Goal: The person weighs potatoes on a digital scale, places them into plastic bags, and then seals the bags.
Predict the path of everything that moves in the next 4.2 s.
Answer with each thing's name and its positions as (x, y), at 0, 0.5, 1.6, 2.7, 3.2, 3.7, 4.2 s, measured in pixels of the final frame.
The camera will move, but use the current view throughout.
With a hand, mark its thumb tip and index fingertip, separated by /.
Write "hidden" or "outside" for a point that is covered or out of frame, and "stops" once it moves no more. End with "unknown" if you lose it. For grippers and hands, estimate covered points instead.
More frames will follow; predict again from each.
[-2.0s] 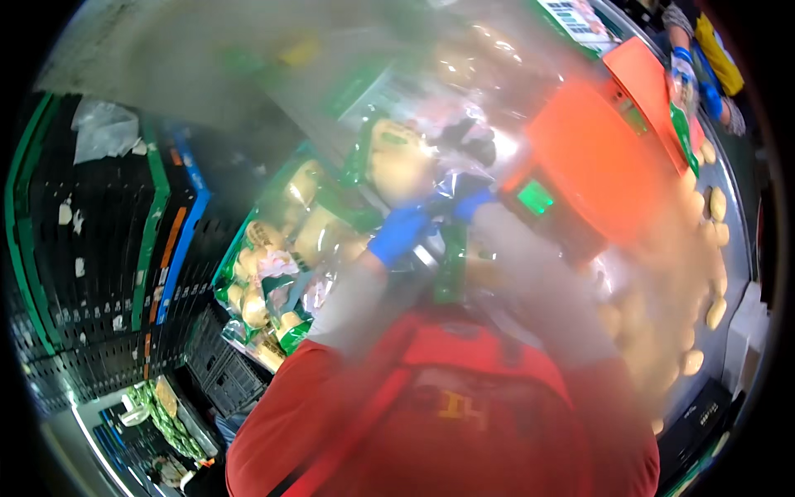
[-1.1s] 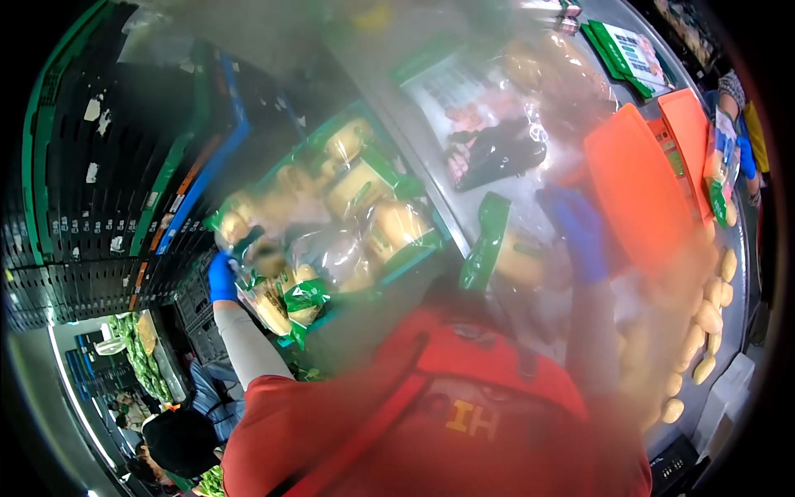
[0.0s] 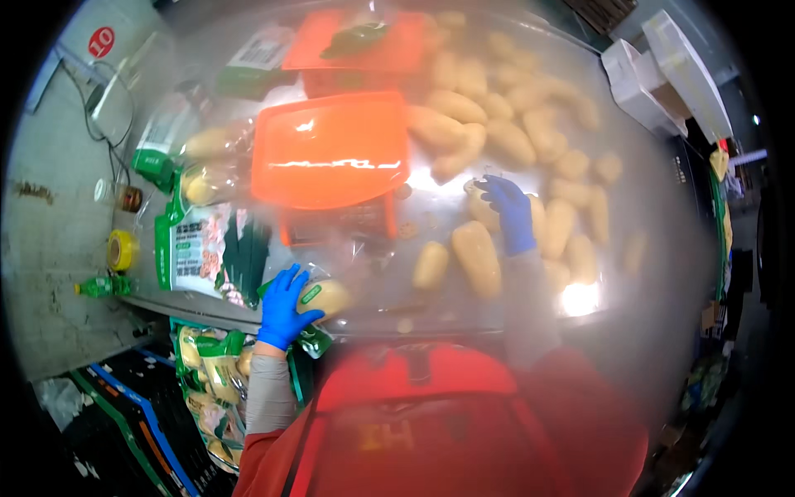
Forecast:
green and clear plastic bag: (323, 288) (311, 262) (309, 269) (320, 262) (316, 267) (313, 269) (306, 294)
small oval potato: hidden (505, 131) (512, 143) (407, 177) (365, 148) stops
left hand: (320, 313)/(306, 274) (291, 284)/(274, 250) (289, 297)/(298, 298) (340, 289)/(339, 288) (304, 297)/(316, 292) (298, 296)/(313, 296) (285, 293)/(296, 297)
right hand: (493, 185)/(487, 178) (502, 116)/(512, 102) (529, 162)/(511, 138) (403, 204)/(415, 156) (389, 209)/(394, 180) (352, 284)/(352, 275) (357, 310)/(358, 307)

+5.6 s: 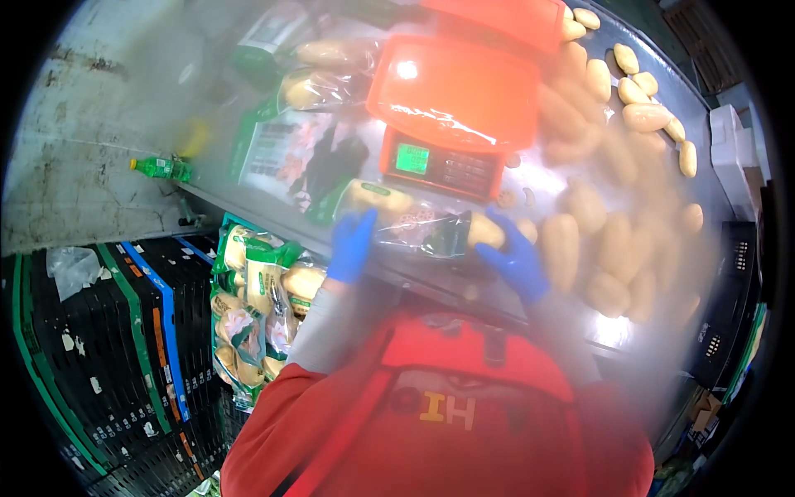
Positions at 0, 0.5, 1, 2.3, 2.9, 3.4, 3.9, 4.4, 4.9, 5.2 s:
green and clear plastic bag: (397, 217) (393, 220) (368, 219) (373, 233) (368, 227) (349, 62) (351, 31) (365, 21) stops
small oval potato: (484, 234) (428, 244) (385, 239) (357, 235) (351, 233) hidden hidden hidden hidden hidden
left hand: (372, 215)/(373, 222) (390, 246)/(399, 253) (412, 269)/(417, 284) (428, 288)/(430, 298) (367, 249)/(385, 241) (309, 89)/(318, 82) (336, 38)/(332, 44) (321, 103)/(314, 99) (359, 165)/(357, 154) (434, 193)/(437, 176)
right hand: (479, 253)/(489, 219) (445, 265)/(439, 259) (405, 258)/(404, 257) (390, 251)/(391, 251) (377, 263)/(380, 266) (583, 195)/(578, 178) (606, 262)/(611, 251) (602, 255)/(626, 248) (620, 233)/(636, 226) (639, 255)/(626, 224)

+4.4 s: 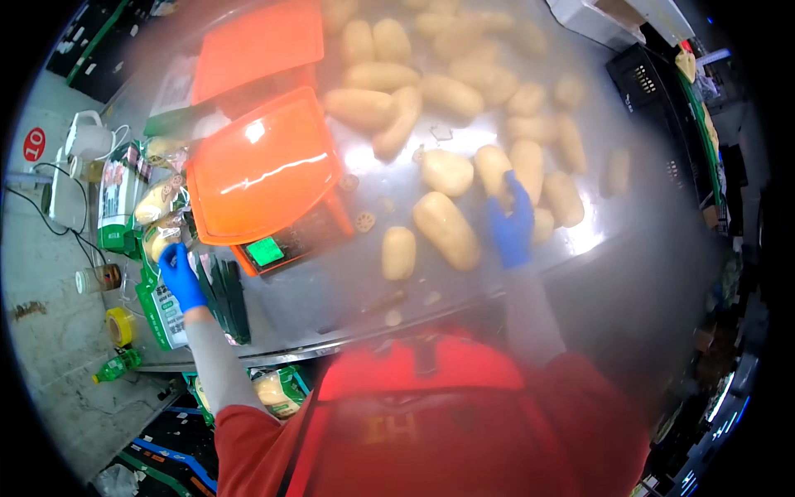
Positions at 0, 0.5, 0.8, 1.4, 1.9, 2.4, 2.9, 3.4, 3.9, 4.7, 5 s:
large oblong potato: (494, 174) (501, 166) (490, 177) (283, 198) (230, 184) (238, 190) (237, 195) (237, 195) (237, 195) (237, 195) (228, 195)
small oblong potato: (399, 252) (399, 252) (399, 252) (399, 252) (397, 250) (328, 212) (284, 167) (301, 167) (262, 187) stops
left hand: (179, 246)/(174, 245) (235, 281)/(229, 273) (297, 270)/(289, 254) (289, 223)/(269, 198) (259, 199)/(213, 184) (254, 210)/(227, 190) (201, 239)/(195, 227) (216, 312)/(209, 306) (243, 318)/(219, 312) (257, 323)/(252, 325) (266, 315)/(251, 314)
right hand: (491, 199)/(511, 175) (496, 165)/(510, 144) (520, 182)/(492, 158) (417, 216)/(416, 173) (394, 271)/(402, 213) (342, 236)/(332, 161) (301, 181)/(295, 113) (316, 180)/(313, 115) (337, 127)/(340, 97) (284, 183)/(289, 141) (238, 212)/(231, 154)

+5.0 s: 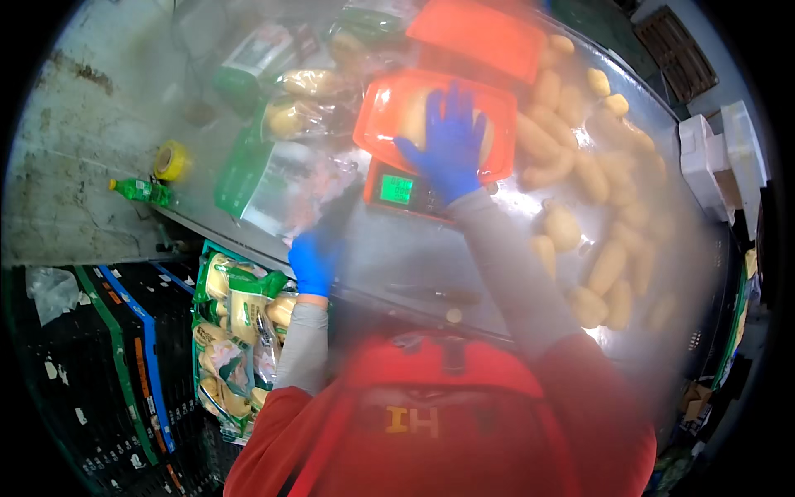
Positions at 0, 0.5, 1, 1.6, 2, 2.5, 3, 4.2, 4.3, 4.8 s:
large oblong potato: (425, 122) (370, 186) (378, 200) (380, 206) (388, 207) (391, 205) (410, 220) (416, 250) stops
left hand: (338, 242)/(325, 233) (343, 193)/(352, 172) (353, 200)/(355, 180) (366, 206)/(353, 186) (363, 203)/(363, 183) (373, 209)/(352, 177) (415, 233)/(397, 181) (337, 244)/(326, 220) (340, 246)/(324, 216) (299, 225)/(300, 222)
right hand: (405, 142)/(438, 96) (385, 210)/(393, 159) (400, 221)/(407, 180) (429, 196)/(411, 185) (416, 213)/(416, 182) (407, 249)/(416, 182) (409, 256)/(431, 188) (443, 250)/(423, 248) (441, 251)/(424, 248) (432, 263)/(419, 256)

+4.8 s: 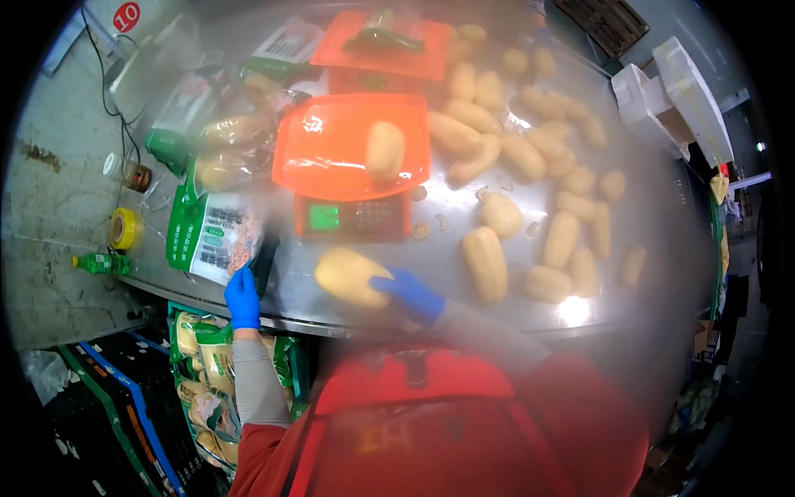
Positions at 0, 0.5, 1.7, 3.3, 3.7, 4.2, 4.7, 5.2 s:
large oblong potato: (354, 277) (274, 254) (252, 224) (237, 228) (238, 230) (239, 236) (232, 247) (232, 247)
small oblong potato: (384, 150) (384, 150) (384, 150) (384, 150) (384, 150) (384, 150) (385, 148) (381, 175)
green and clear plastic bag: (221, 239) (231, 244) (234, 233) (225, 240) (229, 239) (232, 243) (243, 256) (238, 257)
left hand: (248, 270)/(248, 267) (245, 269)/(245, 267) (276, 276)/(265, 268) (244, 265)/(248, 262) (250, 266)/(255, 264) (250, 270)/(256, 266) (236, 280)/(240, 278) (230, 291)/(239, 295)
right hand: (373, 280)/(362, 276) (286, 283)/(287, 238) (274, 225)/(257, 216) (243, 232)/(231, 235) (249, 228)/(239, 235) (250, 239)/(242, 243) (381, 185)/(391, 157) (421, 156)/(388, 155)

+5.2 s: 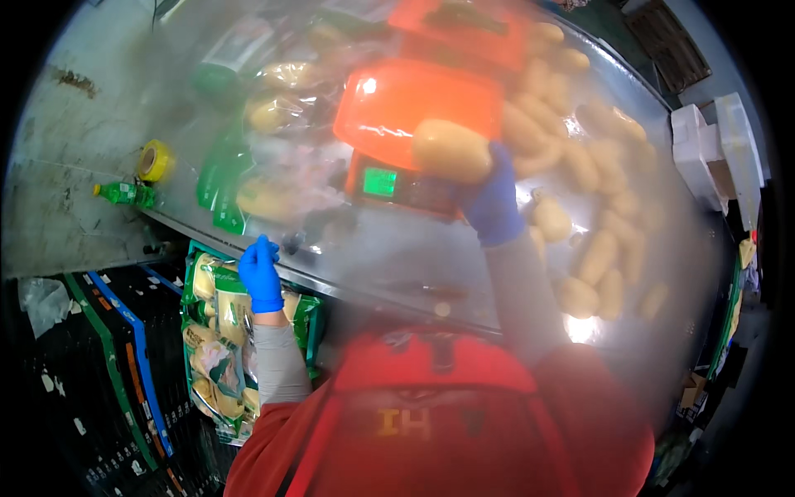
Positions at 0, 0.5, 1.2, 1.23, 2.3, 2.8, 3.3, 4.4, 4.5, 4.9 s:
large oblong potato: (268, 199) (268, 199) (268, 199) (268, 199) (268, 199) (268, 199) (274, 186) (287, 184) (291, 182) (279, 183)
small oblong potato: (452, 150) (403, 221) (395, 220) (396, 219) (367, 224) (349, 222) (337, 221) (344, 217) (333, 215) (306, 215)
green and clear plastic bag: (283, 204) (283, 204) (283, 204) (283, 204) (291, 191) (298, 189) (281, 187) (295, 188) (291, 187) (273, 195)
left hand: (262, 239)/(271, 245) (398, 237)/(372, 187) (356, 214)/(400, 210) (359, 218)/(401, 218) (248, 188)/(246, 187) (288, 210)/(288, 217) (283, 220)/(285, 230) (330, 238)/(327, 246) (338, 236)/(331, 249) (325, 240)/(322, 249)
right hand: (497, 142)/(461, 132) (453, 194)/(408, 205) (396, 250)/(394, 209) (399, 248)/(395, 210) (365, 232)/(364, 213) (356, 218)/(347, 229) (349, 211)/(335, 232) (343, 239)/(342, 220) (345, 238)/(345, 217) (334, 244)/(328, 218)

